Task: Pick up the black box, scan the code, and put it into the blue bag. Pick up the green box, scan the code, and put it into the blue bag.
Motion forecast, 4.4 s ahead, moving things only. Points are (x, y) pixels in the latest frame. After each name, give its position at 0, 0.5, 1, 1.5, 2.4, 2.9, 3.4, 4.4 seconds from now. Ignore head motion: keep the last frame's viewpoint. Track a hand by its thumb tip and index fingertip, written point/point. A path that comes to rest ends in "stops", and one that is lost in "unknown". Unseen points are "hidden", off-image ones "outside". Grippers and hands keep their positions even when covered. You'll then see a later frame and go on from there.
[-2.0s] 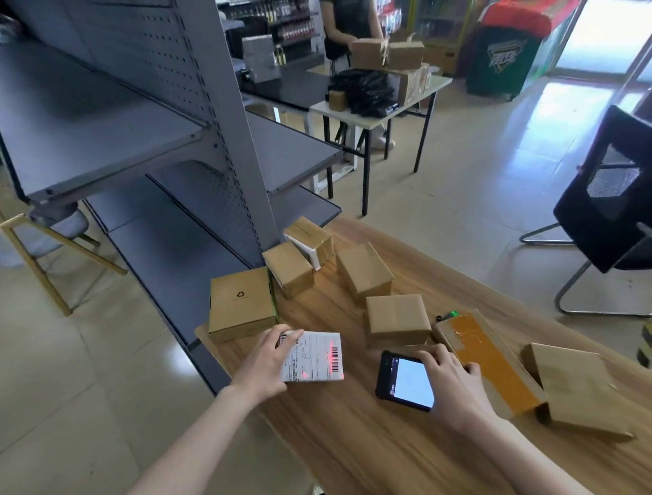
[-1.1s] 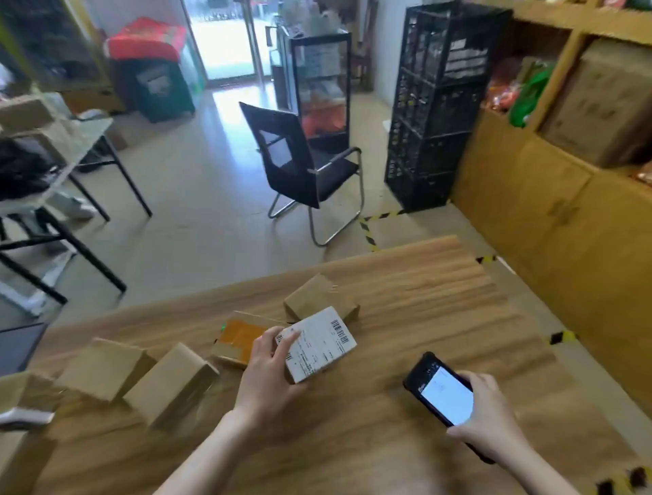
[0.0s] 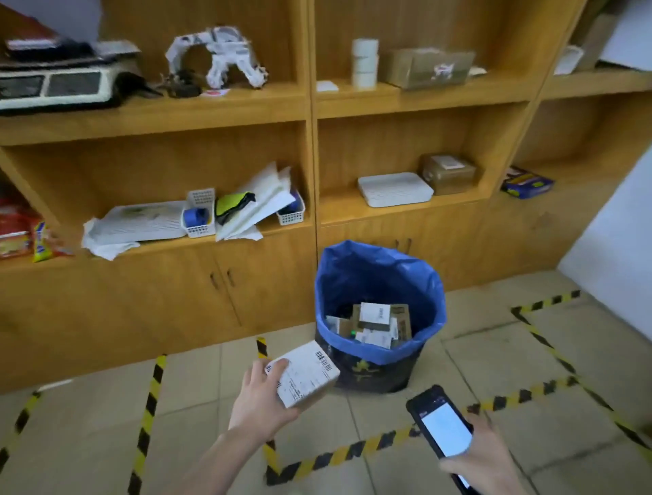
black handheld barcode scanner: (445, 434) (440, 337) (407, 316) (401, 327) (431, 326) outside hidden hidden
small box covered by a white label: (303, 374) (356, 292) (366, 321) (366, 348) (381, 323) hidden hidden hidden
left hand: (302, 407)/(286, 358) (357, 305)/(346, 285) (355, 328)/(360, 310) (351, 351)/(368, 334) (374, 316)/(383, 313) (487, 436)/(517, 441) outside unknown
right hand: (439, 465)/(448, 441) (433, 345)/(450, 332) (409, 324)/(417, 310) (407, 335)/(410, 319) (421, 330)/(447, 322) outside unknown

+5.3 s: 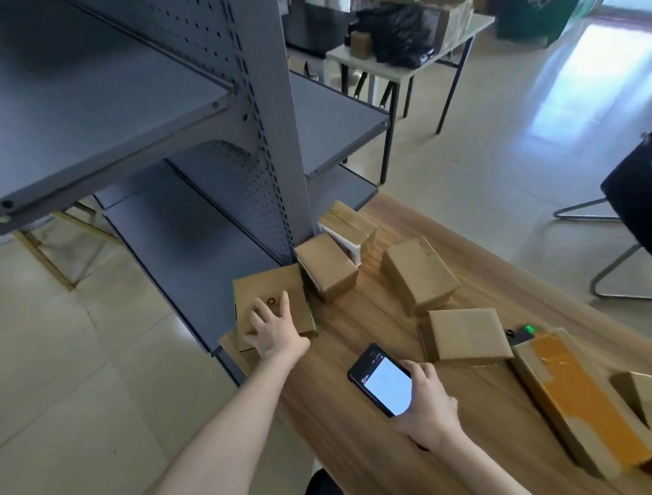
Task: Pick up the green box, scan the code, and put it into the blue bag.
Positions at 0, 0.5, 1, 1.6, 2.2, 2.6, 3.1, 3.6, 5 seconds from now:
black handheld barcode scanner: (389, 387) (359, 374) (340, 361) (331, 357) (343, 363) (351, 365) (338, 365) (345, 369) (336, 385)
cardboard box with green sides: (272, 304) (265, 324) (249, 317) (223, 304) (279, 339) (280, 333) (290, 363) (289, 364) (304, 365)
left hand: (305, 337)/(282, 292) (314, 343)/(273, 308) (255, 336)/(246, 295) (251, 338)/(231, 300) (259, 354)/(235, 326) (311, 373)/(250, 329) (267, 416)/(244, 332) (271, 407)/(252, 329) (290, 397)/(284, 332)
right hand: (384, 414)/(404, 355) (355, 402)/(376, 342) (337, 388)/(355, 331) (328, 386)/(346, 326) (341, 393)/(354, 330) (351, 394)/(361, 330) (351, 381)/(336, 325) (358, 393)/(351, 339) (323, 417)/(351, 366)

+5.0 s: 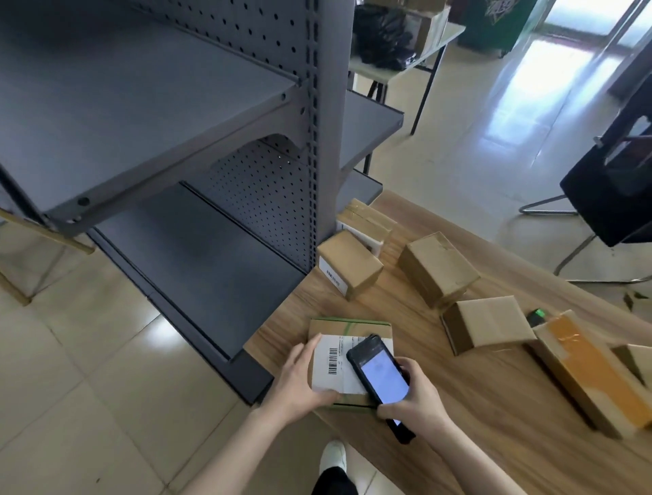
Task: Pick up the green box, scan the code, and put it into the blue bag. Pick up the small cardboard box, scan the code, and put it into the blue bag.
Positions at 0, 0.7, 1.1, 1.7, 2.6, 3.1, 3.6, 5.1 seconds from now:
black handheld barcode scanner: (383, 381) outside hidden hidden hidden hidden hidden hidden
cardboard box with green sides: (349, 363) outside hidden hidden hidden hidden hidden hidden
left hand: (338, 397)/(322, 332) outside unknown
right hand: (378, 413)/(392, 361) outside unknown

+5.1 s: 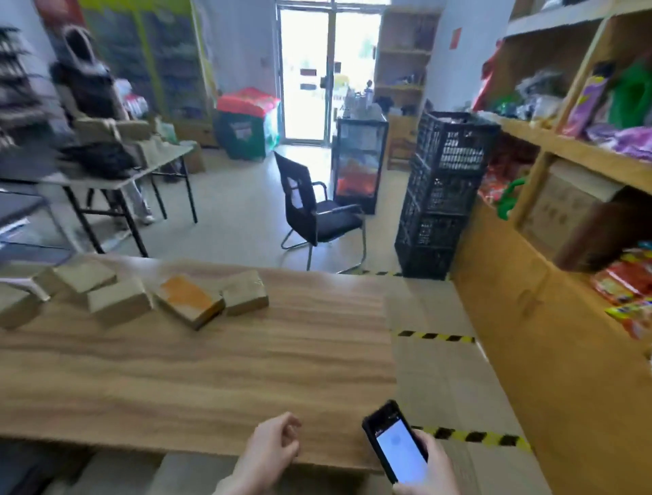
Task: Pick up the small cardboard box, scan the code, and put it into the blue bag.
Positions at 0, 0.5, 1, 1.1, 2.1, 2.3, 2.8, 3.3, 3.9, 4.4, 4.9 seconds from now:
black handheld barcode scanner: hidden (293, 353) (268, 301) (266, 293) (273, 282) (289, 292) (312, 326) (307, 336) (288, 328) (288, 326) (278, 329)
small flat brown cardboard box: (243, 292) (243, 292) (243, 292) (243, 292) (253, 288) (255, 290) (265, 319) (263, 334) (267, 327) stops
left hand: (293, 446)/(302, 435) (217, 365)/(218, 348) (226, 302)/(223, 288) (228, 292)/(225, 278) (244, 288)/(241, 263) (242, 293)/(238, 272) (250, 343)/(257, 314) (244, 368)/(257, 343) (247, 338)/(246, 297) (245, 335)/(243, 304) (249, 332)/(257, 303)

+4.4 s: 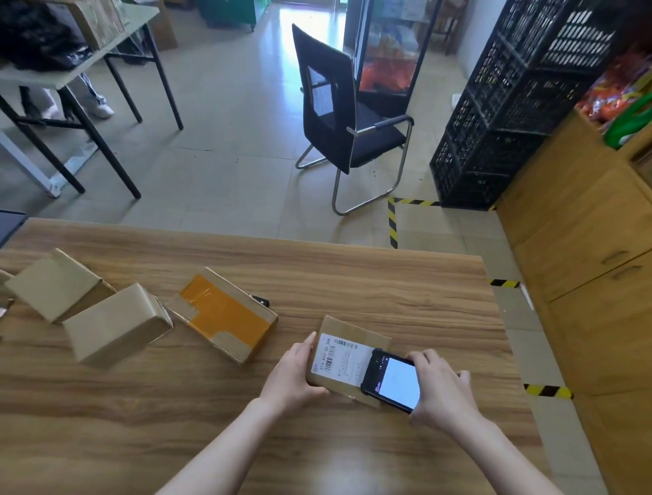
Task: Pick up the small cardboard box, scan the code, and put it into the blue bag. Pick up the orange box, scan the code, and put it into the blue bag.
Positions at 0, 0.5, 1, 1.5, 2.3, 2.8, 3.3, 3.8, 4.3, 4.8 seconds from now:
black handheld barcode scanner: (399, 383) (383, 384) outside outside outside outside outside outside hidden outside
small flat brown cardboard box: (348, 360) (355, 363) (503, 465) outside outside outside outside outside outside hidden
left hand: (332, 390)/(313, 328) (337, 387)/(338, 331) outside/(502, 432) outside outside outside outside outside outside outside
right hand: (410, 409)/(405, 354) (371, 409)/(392, 367) outside outside outside outside outside outside unknown

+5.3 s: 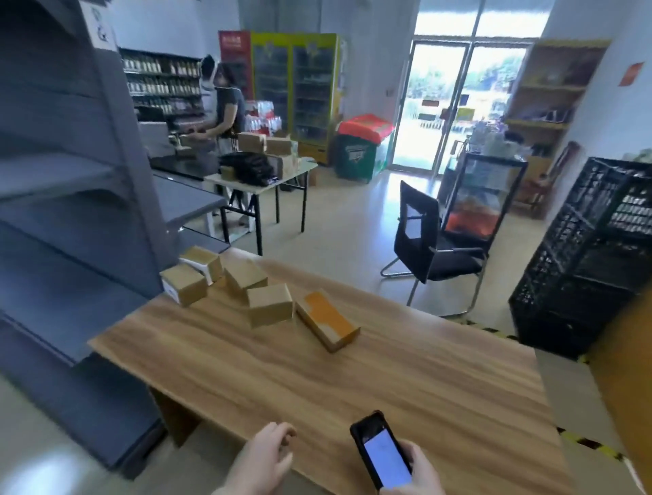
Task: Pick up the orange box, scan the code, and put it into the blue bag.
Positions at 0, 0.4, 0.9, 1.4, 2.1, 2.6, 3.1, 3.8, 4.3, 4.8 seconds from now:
black handheld barcode scanner: (385, 459) (351, 361) (352, 324) (353, 331) (408, 358) (385, 354) (363, 357) (405, 396) outside hidden
cardboard box with orange tape: (327, 319) (327, 319) (327, 319) (322, 309) (340, 339) (338, 341) (342, 337) (371, 351) outside hidden
left hand: (295, 453)/(299, 437) (288, 385)/(284, 368) (320, 329)/(307, 313) (325, 314)/(305, 285) (309, 366)/(330, 344) (318, 347)/(331, 308) (321, 351)/(328, 312) (344, 379)/(357, 332) outside/(589, 479) unknown
right hand: (392, 463)/(388, 445) (344, 375)/(353, 361) (345, 333)/(357, 318) (344, 338)/(359, 326) (396, 367)/(416, 352) (377, 364)/(394, 344) (353, 360)/(373, 353) (393, 401)/(418, 388) outside unknown

